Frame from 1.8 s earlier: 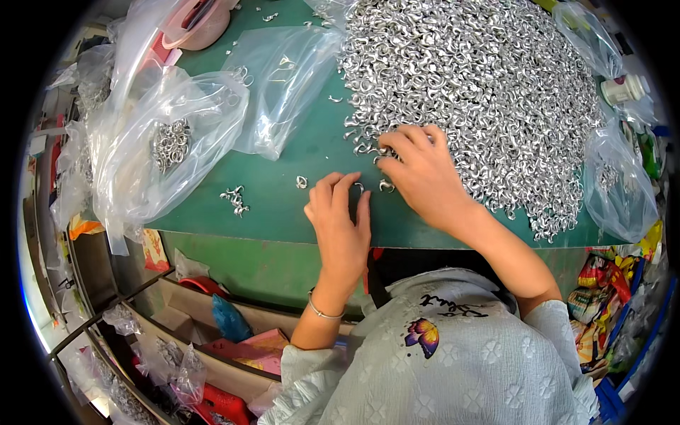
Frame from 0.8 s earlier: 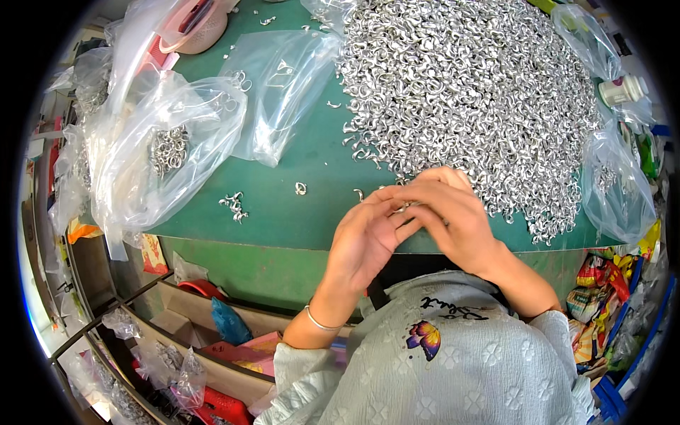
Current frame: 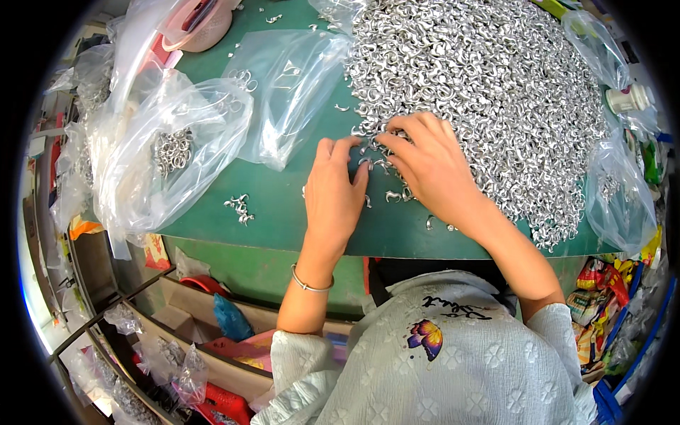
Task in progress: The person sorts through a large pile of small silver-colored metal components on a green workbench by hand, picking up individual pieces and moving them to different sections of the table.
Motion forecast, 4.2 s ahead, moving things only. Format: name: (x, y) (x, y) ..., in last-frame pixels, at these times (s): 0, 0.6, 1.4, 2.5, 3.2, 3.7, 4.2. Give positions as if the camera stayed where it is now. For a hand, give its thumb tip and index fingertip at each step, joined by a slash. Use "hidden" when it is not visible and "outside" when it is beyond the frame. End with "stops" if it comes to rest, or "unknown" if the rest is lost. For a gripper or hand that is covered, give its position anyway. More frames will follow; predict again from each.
small bunch of curved silver metal pieces: hidden (369, 167) (350, 211) (219, 226) (240, 210) stops
few curved silver metal pieces: hidden hidden hidden hidden (370, 203) (394, 196) (397, 196)
left hand: (363, 163)/(358, 144) (363, 167)/(360, 159) (346, 199)/(357, 177) (201, 224)/(204, 204) (307, 224)/(307, 212) (390, 210)/(390, 193) (390, 208)/(392, 194)
right hand: (397, 157)/(389, 145) (386, 148)/(383, 141) (370, 151)/(374, 145) (384, 207)/(373, 193) (448, 213)/(445, 192) (443, 222)/(442, 217) (441, 207)/(442, 195)

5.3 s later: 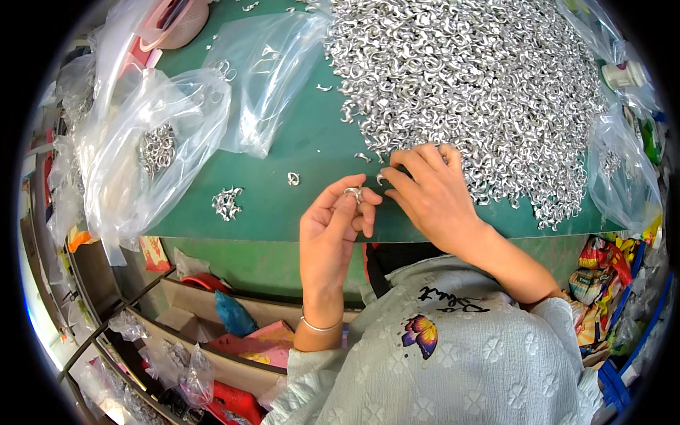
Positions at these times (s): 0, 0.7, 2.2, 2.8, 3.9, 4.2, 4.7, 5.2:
few curved silver metal pieces: (354, 194) (352, 205) (359, 183) hidden (403, 181) (395, 192) (383, 211) (375, 228)
left hand: (348, 196)/(361, 174) (324, 234)/(360, 177) (359, 193)/(347, 175) (375, 186)/(370, 167) (413, 185)/(409, 157) (387, 182)/(385, 159) (377, 200)/(393, 186) (373, 203)/(394, 192)
right hand: (400, 192)/(392, 176) (395, 209)/(390, 196) (415, 161)/(411, 145) (420, 169)/(417, 156) (431, 173)/(423, 158) (432, 177)/(430, 162) (401, 167)/(401, 157) (396, 170)/(398, 161)

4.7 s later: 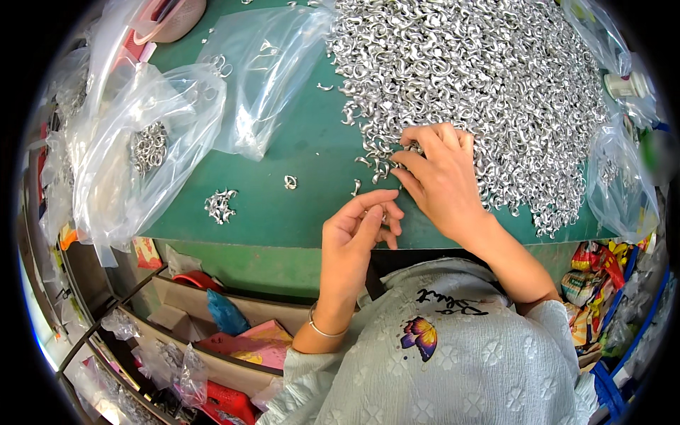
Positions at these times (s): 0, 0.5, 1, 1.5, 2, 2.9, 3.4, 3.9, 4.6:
few curved silver metal pieces: (384, 218) (376, 235) (384, 229) (392, 223) (292, 219) hidden hidden hidden hidden
left hand: (378, 206)/(393, 191) (373, 209)/(395, 198) (374, 212)/(386, 192) (385, 196)/(401, 185) (276, 205)/(277, 181) (357, 204)/(363, 181) (420, 202)/(431, 180) (433, 200)/(439, 178) (431, 180)/(444, 158)
right hand: (403, 172)/(403, 162) (397, 174)/(399, 166) (398, 175)/(387, 160) (416, 212)/(417, 198) (429, 199)/(430, 188) (451, 204)/(454, 172) (478, 196)/(485, 186) (485, 201)/(496, 194) (505, 190)/(510, 179)

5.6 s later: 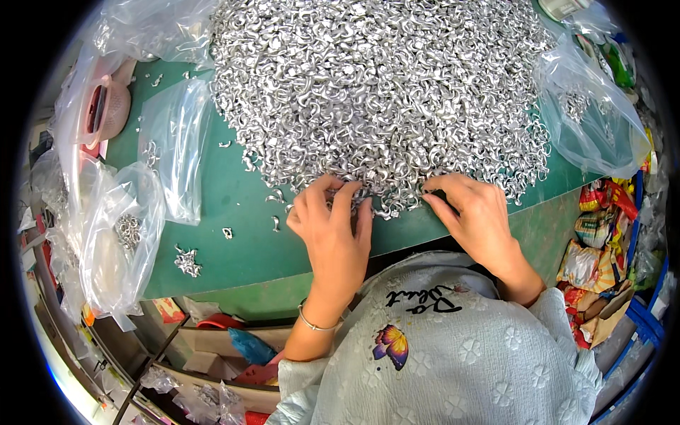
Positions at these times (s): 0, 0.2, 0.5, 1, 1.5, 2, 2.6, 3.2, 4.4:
handful of silver metal hooks: hidden hidden hidden (462, 195) hidden hidden (456, 214) hidden (429, 207)
left hand: (361, 206)/(358, 184) (345, 208)/(342, 189) (382, 216)/(380, 200) (393, 219)/(392, 204) (392, 220)/(391, 207) (360, 214)/(361, 202) (377, 216)/(380, 208) (384, 211)/(380, 202) (359, 222)/(356, 207)
right hand: (430, 196)/(431, 187) (432, 199)/(432, 188) (418, 197)/(416, 187) (471, 185)/(460, 188) (430, 209)/(429, 200) (431, 204)/(435, 195) (447, 214)/(447, 208) (421, 205)/(421, 195) (417, 212)/(419, 205)

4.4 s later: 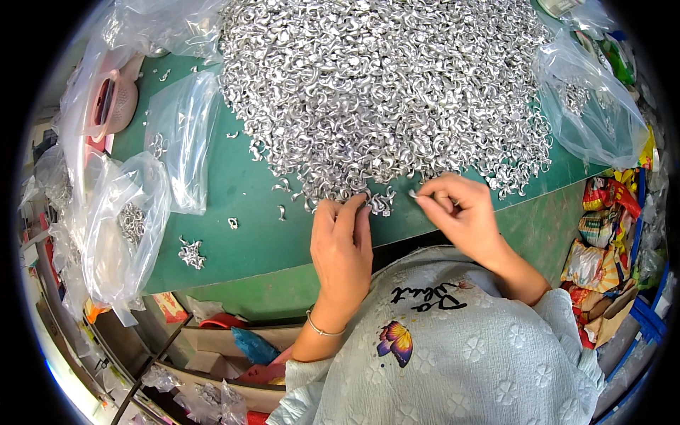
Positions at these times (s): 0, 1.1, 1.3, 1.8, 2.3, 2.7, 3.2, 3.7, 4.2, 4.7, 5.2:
handful of silver metal hooks: (433, 197) (431, 195) (445, 193) (422, 185) (397, 177) hidden hidden hidden hidden (405, 191) (405, 203)
small cluster of silver metal hooks: hidden (352, 188) (313, 213) hidden hidden hidden hidden hidden hidden (283, 219) (285, 252)
left hand: (365, 212)/(362, 197) (347, 197)/(341, 194) (314, 203)/(313, 199) (338, 204)/(331, 195) (326, 210)/(318, 198) (319, 190)/(313, 182) (325, 197)/(321, 183) (320, 201)/(316, 188) (312, 188)/(307, 174) (267, 208)/(278, 196) (302, 229)/(298, 223)
right hand: (422, 202)/(424, 194) (416, 199)/(415, 192) (416, 193)/(408, 196) (370, 198)/(356, 186) (374, 187)/(372, 189) (371, 172)/(363, 174) (376, 209)/(363, 195) (374, 194)/(369, 187) (346, 187)/(336, 180) (366, 200)/(372, 209) (372, 216)/(368, 209)

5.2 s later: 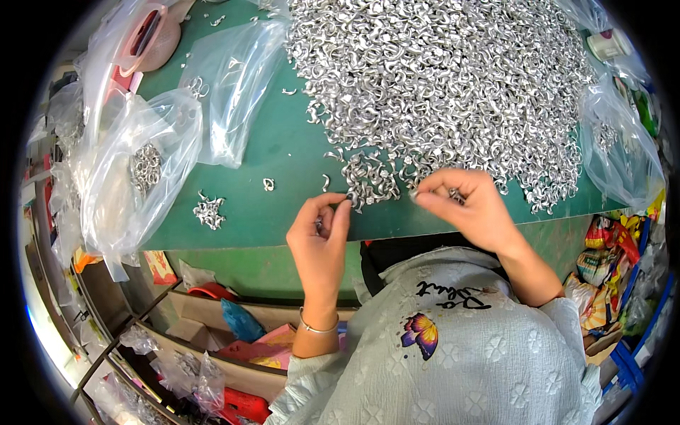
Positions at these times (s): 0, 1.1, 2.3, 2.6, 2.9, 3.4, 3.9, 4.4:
handful of silver metal hooks: (456, 195) hidden (437, 163) (428, 174) (420, 183) hidden hidden hidden
left hand: (342, 204)/(339, 196) (360, 213)/(350, 203) (358, 211)/(348, 203) (361, 203)/(355, 193) (361, 204)/(352, 195) (348, 200)/(342, 193) (349, 196)/(342, 186) (350, 185)/(343, 170)
right hand: (422, 202)/(419, 195) (377, 194)/(379, 184) (435, 132)/(420, 152) (385, 187)/(383, 178) (386, 194)/(387, 184) outside (443, 149)/(426, 157) (396, 182)/(385, 160)

